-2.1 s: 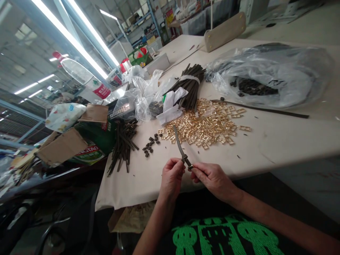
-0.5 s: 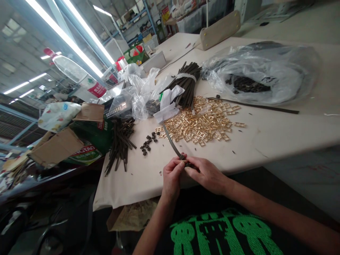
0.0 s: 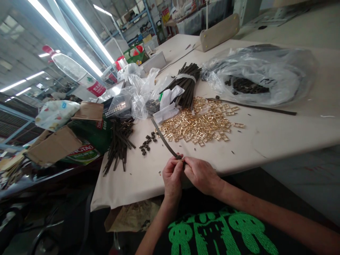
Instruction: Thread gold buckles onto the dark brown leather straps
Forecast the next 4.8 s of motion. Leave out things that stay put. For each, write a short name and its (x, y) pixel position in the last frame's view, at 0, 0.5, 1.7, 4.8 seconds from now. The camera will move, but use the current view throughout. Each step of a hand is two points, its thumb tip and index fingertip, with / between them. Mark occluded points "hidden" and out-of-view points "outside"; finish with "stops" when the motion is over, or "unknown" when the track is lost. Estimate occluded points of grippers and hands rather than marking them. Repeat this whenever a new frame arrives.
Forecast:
dark brown leather strap: (169, 147) (175, 153) (157, 158) hidden
dark brown leather strap: (252, 107) (252, 107) (252, 107) (226, 121)
left hand: (182, 162)/(184, 164) (181, 164)/(184, 168) (187, 169)/(184, 167) (186, 169)/(188, 165)
right hand: (186, 165)/(184, 169) (188, 167)/(187, 173) (188, 169)/(185, 173) (246, 127)/(242, 132)

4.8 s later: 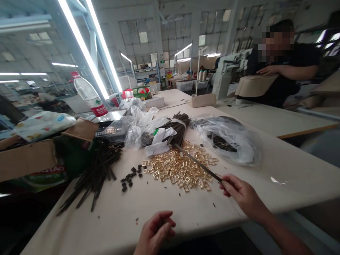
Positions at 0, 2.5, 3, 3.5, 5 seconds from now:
dark brown leather strap: (207, 170) hidden hidden (220, 202) (172, 240)
small dark leather loop: hidden (204, 145) hidden hidden (168, 240)
left hand: (169, 218)/(170, 213) (204, 146)/(205, 146) (203, 151)/(198, 151) unknown

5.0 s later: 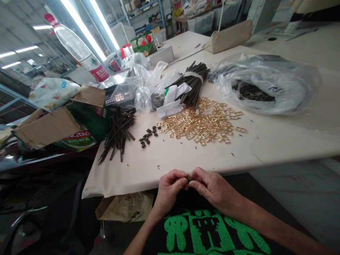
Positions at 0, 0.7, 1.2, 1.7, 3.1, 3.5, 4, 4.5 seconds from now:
dark brown leather strap: (193, 179) (189, 175) (189, 171) (206, 150) (201, 166) (199, 166) (200, 168) (197, 169)
gold buckle: hidden hidden hidden hidden (185, 158) (191, 165) (194, 167) (191, 168)
left hand: (187, 180)/(187, 178) (186, 177)/(189, 176) (179, 167)/(181, 169) (166, 164)/(169, 166) (184, 159)/(183, 153) (190, 165)/(188, 159) (194, 166)/(193, 163) (193, 167)/(191, 166)
right hand: (190, 180)/(194, 184) (188, 178)/(191, 185) (194, 171)/(196, 180) (203, 152)/(202, 156) (199, 166)/(195, 168) (195, 167)/(192, 168) (194, 168)/(194, 174) (192, 170)/(193, 177)

